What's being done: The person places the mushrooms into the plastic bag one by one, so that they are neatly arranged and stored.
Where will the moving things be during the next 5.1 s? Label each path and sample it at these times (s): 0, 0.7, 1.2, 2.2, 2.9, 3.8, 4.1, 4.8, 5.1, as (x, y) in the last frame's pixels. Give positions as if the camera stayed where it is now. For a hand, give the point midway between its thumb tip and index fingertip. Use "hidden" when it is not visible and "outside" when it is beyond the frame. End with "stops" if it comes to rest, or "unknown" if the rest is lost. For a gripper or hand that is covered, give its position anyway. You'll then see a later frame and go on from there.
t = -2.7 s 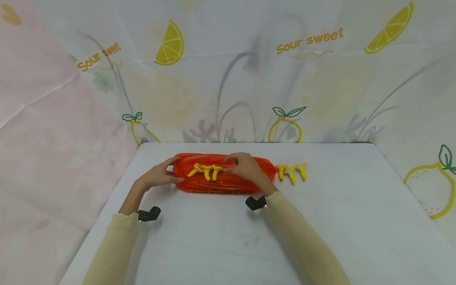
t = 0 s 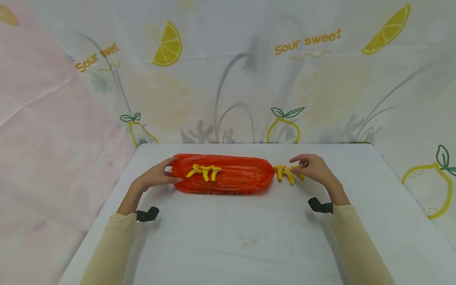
small yellow toy mushroom: (301, 174) (301, 171) (301, 171) (302, 171) (294, 165) (272, 165) (263, 164) (244, 165) (236, 167)
right hand: (288, 168) (294, 168) (297, 168) (301, 168) (295, 163) (272, 162) (264, 161) (244, 162) (236, 164)

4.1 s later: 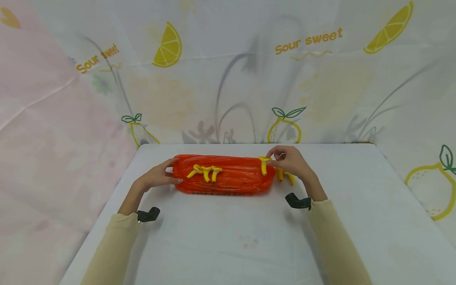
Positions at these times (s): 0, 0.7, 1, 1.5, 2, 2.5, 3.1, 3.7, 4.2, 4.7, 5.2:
small yellow toy mushroom: (264, 165) (244, 166) (237, 168) (227, 169) (225, 172) stops
right hand: (265, 161) (244, 163) (236, 164) (226, 167) (223, 169) (223, 170) (225, 171) (227, 172) (230, 168) (239, 167) (254, 164)

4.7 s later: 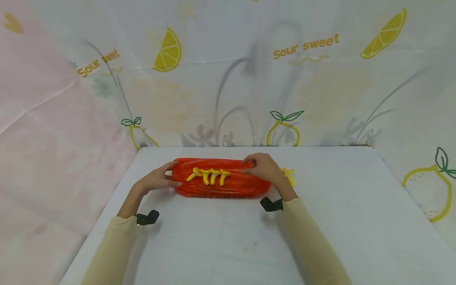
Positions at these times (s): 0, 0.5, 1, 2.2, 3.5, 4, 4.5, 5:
small yellow toy mushroom: (290, 177) (290, 177) (290, 177) (290, 178) (290, 173) (284, 168) (273, 166) (259, 166)
right hand: (238, 169) (253, 166) (267, 167) (284, 176) (290, 170) (285, 164) (274, 161) (258, 161)

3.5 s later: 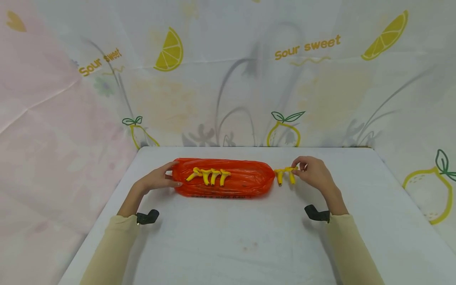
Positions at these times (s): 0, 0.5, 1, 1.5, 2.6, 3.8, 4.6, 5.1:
small yellow toy mushroom: (291, 174) (284, 168) (274, 166) (259, 166) (236, 172) (233, 176) stops
right hand: (290, 171) (285, 165) (274, 162) (259, 161) (235, 168) (230, 172) (237, 170) (250, 166)

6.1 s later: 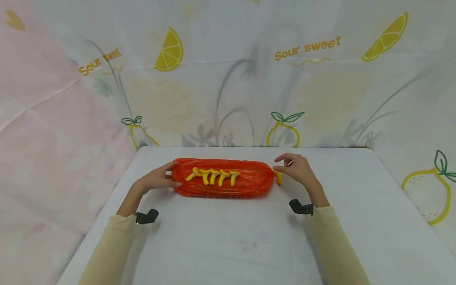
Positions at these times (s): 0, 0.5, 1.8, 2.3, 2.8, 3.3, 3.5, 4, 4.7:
small yellow toy mushroom: (279, 177) (279, 177) (280, 177) (282, 173) (280, 168) (270, 165) (265, 165) (254, 167) (243, 172)
right hand: (272, 166) (276, 171) (282, 173) (284, 170) (282, 166) (272, 163) (268, 162) (255, 162) (242, 168)

